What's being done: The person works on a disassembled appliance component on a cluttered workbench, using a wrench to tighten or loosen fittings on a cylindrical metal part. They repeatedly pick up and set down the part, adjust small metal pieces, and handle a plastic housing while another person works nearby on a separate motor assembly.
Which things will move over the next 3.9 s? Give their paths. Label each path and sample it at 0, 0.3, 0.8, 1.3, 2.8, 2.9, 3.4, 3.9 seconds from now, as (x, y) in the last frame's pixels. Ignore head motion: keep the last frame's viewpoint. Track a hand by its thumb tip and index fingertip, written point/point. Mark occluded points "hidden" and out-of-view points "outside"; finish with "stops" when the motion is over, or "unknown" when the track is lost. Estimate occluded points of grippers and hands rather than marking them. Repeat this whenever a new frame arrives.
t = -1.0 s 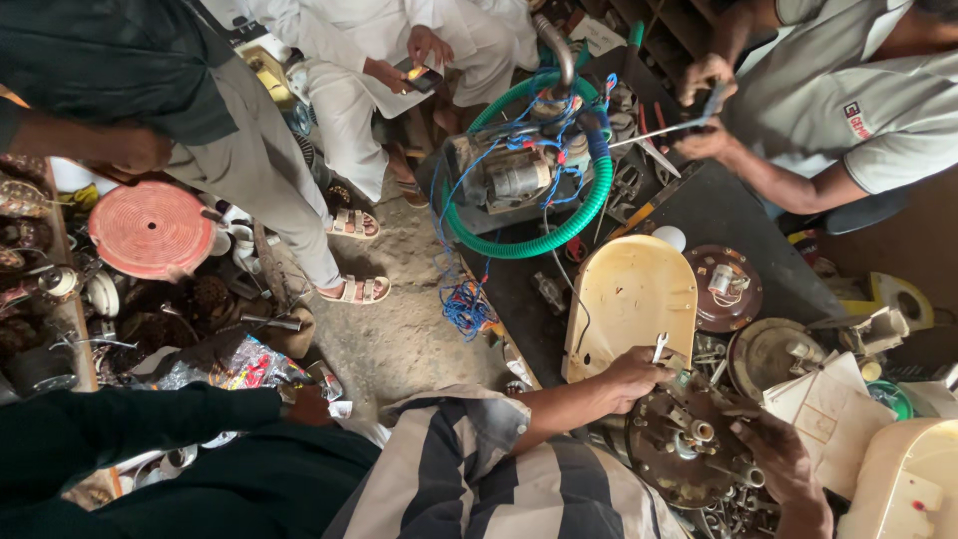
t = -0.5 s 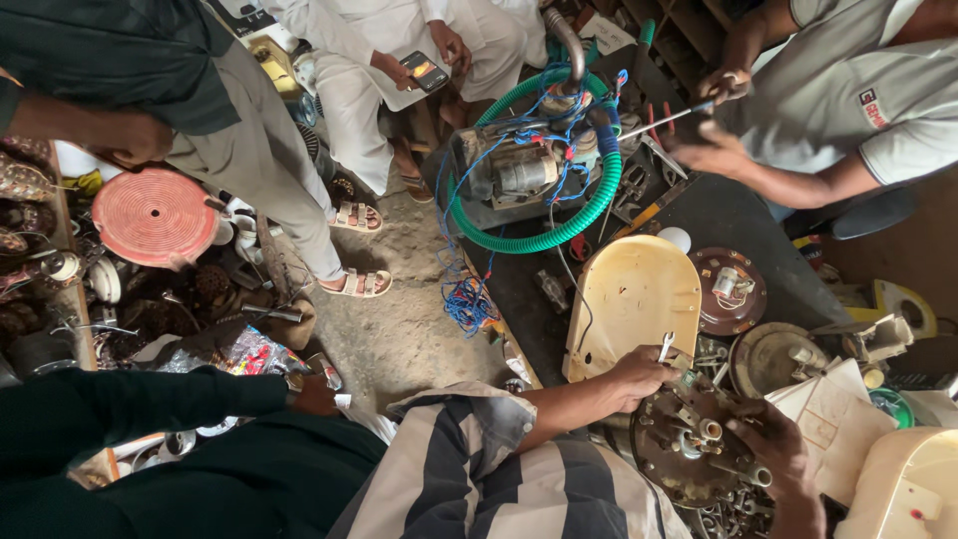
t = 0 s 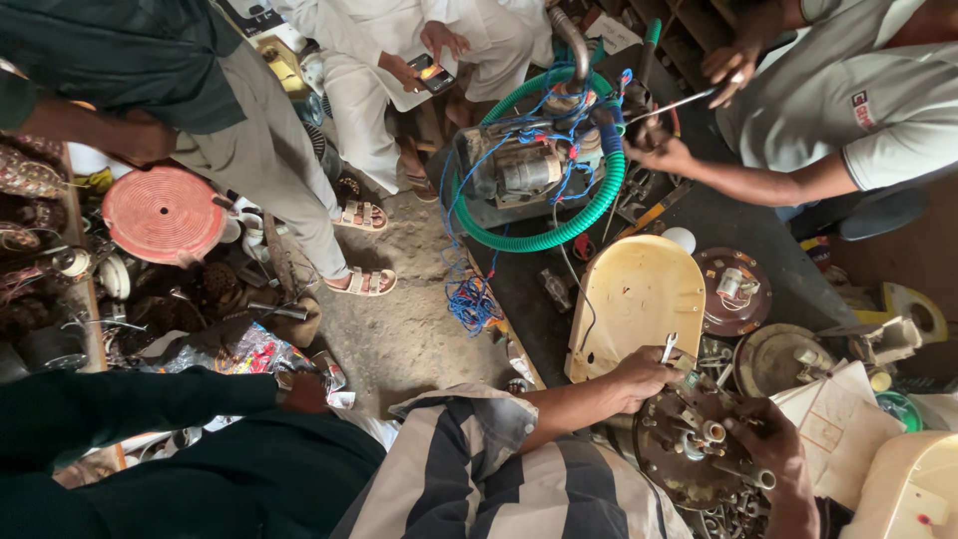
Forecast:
right hand: (731, 421)/(734, 405) (731, 421)/(733, 408) (724, 422)/(733, 407) (740, 435)/(733, 416) (740, 439)/(735, 423) (738, 435)/(737, 419) stops

